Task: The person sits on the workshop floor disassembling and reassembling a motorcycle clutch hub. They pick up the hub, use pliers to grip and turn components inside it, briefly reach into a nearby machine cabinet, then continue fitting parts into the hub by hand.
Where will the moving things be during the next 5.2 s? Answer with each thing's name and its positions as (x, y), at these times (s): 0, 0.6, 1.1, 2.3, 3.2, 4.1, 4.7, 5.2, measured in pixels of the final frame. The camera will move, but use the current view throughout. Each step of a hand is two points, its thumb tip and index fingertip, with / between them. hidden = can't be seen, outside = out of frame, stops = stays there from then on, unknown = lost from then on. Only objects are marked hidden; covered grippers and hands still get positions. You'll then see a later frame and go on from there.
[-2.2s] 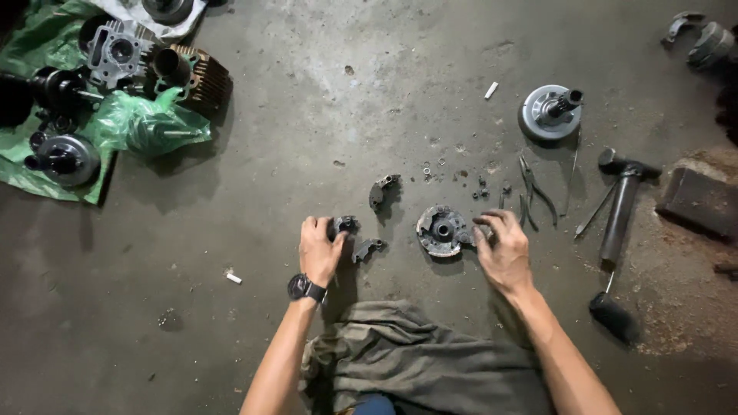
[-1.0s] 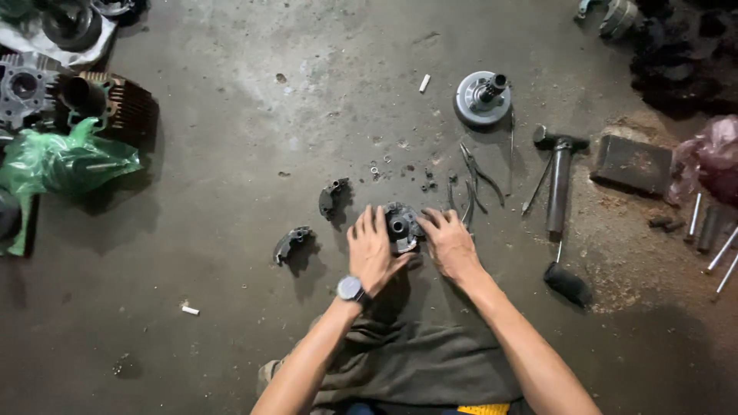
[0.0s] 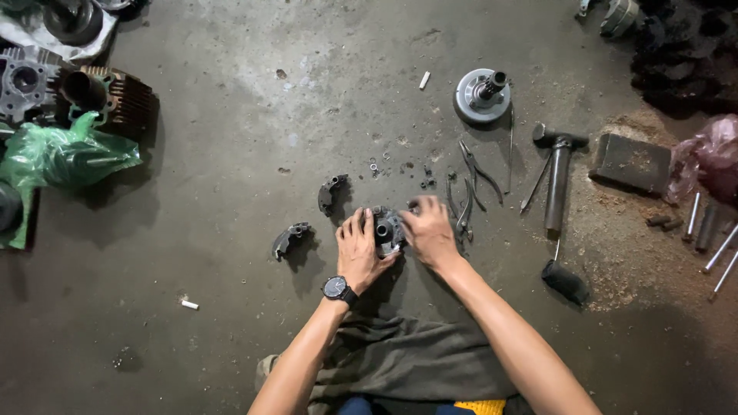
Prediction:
left hand: (395, 255)/(368, 210) (393, 258)/(369, 212) (397, 256)/(369, 212) (392, 254)/(365, 215) (384, 262)/(364, 236) (398, 262)/(378, 215) (392, 256)/(358, 227) (395, 257)/(379, 208)
right hand: (401, 222)/(403, 210) (396, 221)/(400, 218) (413, 229)/(429, 210) (437, 207)/(431, 199) (409, 209)/(405, 184) (405, 233)/(407, 219) (403, 205)/(401, 177) (419, 222)/(438, 218)

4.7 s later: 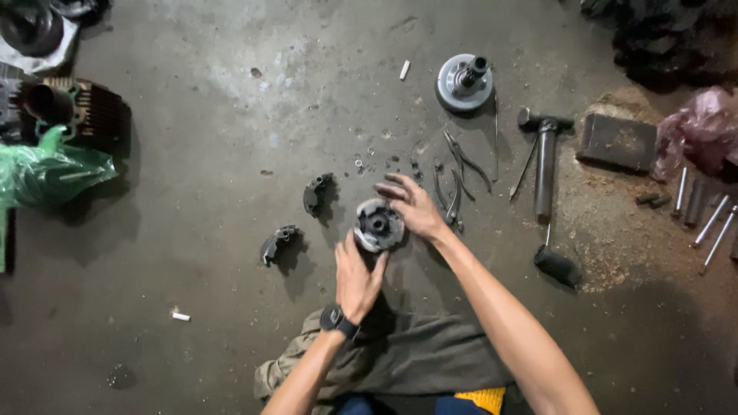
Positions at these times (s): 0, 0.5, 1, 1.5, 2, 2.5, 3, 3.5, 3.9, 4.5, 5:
left hand: (385, 257)/(348, 230) (388, 257)/(368, 209) (389, 256)/(369, 212) (389, 254)/(369, 211) (389, 255)/(369, 212) (390, 256)/(368, 213) (395, 249)/(364, 209) (376, 252)/(367, 197) (390, 250)/(362, 202) (388, 252)/(363, 205) (378, 263)/(373, 205)
right hand: (393, 204)/(388, 175) (410, 220)/(429, 214) (419, 220)/(433, 211) (407, 213)/(410, 206) (401, 227)/(403, 222) (438, 219)/(443, 208) (412, 219)/(410, 198) (405, 206)/(416, 197) (399, 212)/(420, 203) (439, 203)/(448, 202) (466, 181)/(477, 174)

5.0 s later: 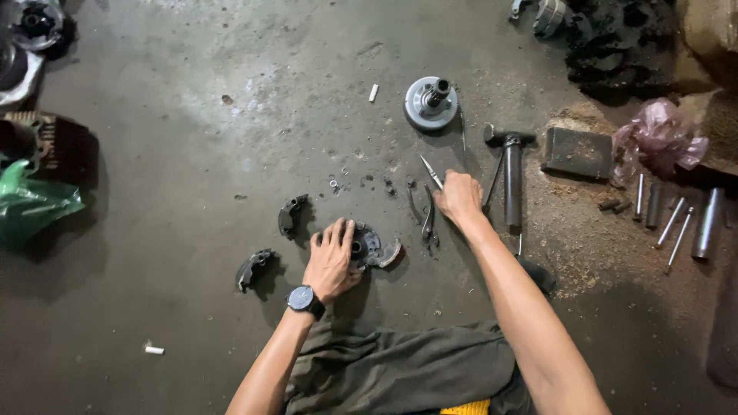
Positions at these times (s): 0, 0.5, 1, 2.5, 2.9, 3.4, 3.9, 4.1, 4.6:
needle-nose pliers: (437, 179) (397, 237) (394, 286) (379, 271) (378, 270) (375, 275) (415, 251) (400, 251) (405, 251)
left hand: (355, 278)/(348, 220) (357, 273)/(349, 219) (335, 268)/(363, 225) (339, 258)/(360, 226) (341, 252)/(361, 224) (341, 257)/(362, 223) (355, 271)/(355, 220) (365, 272)/(352, 219) (364, 273)/(348, 218)
right hand: (440, 193)/(451, 185) (394, 250)/(398, 236) (401, 294)/(395, 301) (383, 283)/(387, 294) (381, 283)/(386, 294) (375, 286)/(374, 297) (421, 263)/(429, 266) (410, 259)/(408, 268) (413, 264)/(413, 261)

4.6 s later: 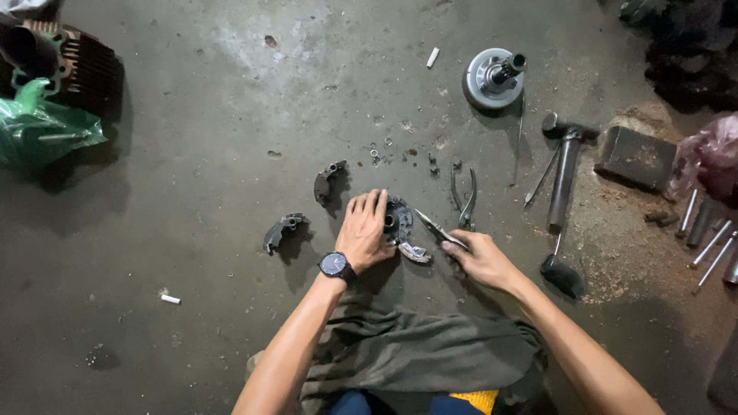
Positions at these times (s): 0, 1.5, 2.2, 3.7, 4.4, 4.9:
round metal clutch hub with hinged shoe: (393, 221) (409, 263) (402, 259) (391, 245) (396, 244) (398, 240)
needle-nose pliers: (444, 235) (437, 270) (424, 269) (421, 262) (416, 264) (447, 261)
left hand: (391, 249)/(381, 191) (405, 294)/(404, 227) (399, 289)/(394, 225) (402, 280)/(389, 274) (401, 286)/(381, 215) (390, 268)/(387, 211)
right hand: (444, 247)/(442, 243) (450, 274)/(443, 287) (430, 272)/(422, 285) (421, 262)/(415, 275) (418, 257)/(419, 277) (446, 275)/(448, 274)

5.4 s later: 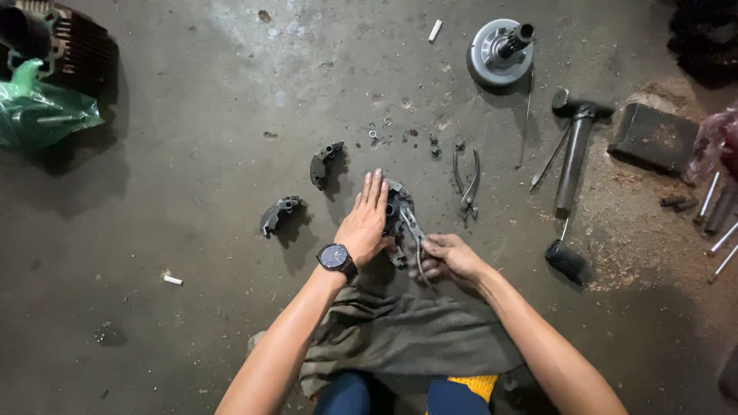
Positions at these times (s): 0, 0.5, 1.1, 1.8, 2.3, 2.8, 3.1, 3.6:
left hand: (390, 241)/(383, 181) (373, 222)/(382, 184) (378, 221)/(381, 185) (374, 226)/(382, 188) (374, 227)/(380, 188) (378, 221)/(380, 184) (380, 225)/(381, 187) (385, 222)/(385, 184)
right hand: (425, 240)/(414, 248) (410, 251)/(417, 266) (413, 250)/(420, 262) (420, 247)/(412, 259) (412, 243)/(414, 255) (414, 246)/(430, 255) stops

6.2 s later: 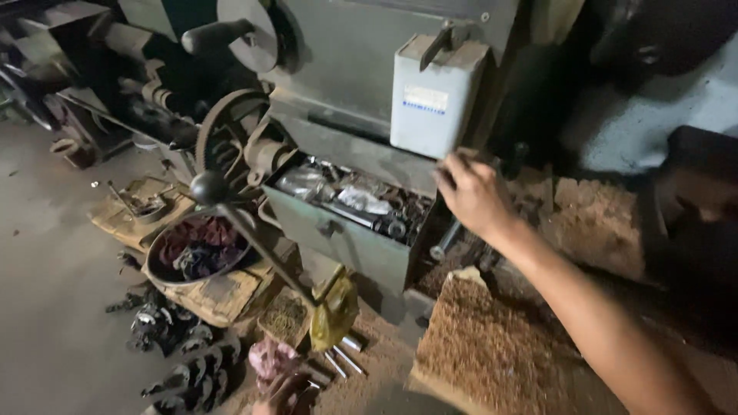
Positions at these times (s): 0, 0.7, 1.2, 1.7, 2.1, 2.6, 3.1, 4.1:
left hand: outside/(300, 394) (361, 291)/(366, 247) (332, 272)/(347, 244) (336, 236)/(348, 229) (305, 239)/(311, 222) (341, 290)/(346, 278) (357, 310)/(355, 298) (364, 315)/(362, 304)
right hand: (436, 175)/(438, 159) (431, 167)/(497, 122) (416, 172)/(482, 121) (402, 181)/(464, 136) (405, 189)/(461, 136) (449, 206)/(515, 154) (423, 266)/(459, 229) (423, 275)/(471, 228)

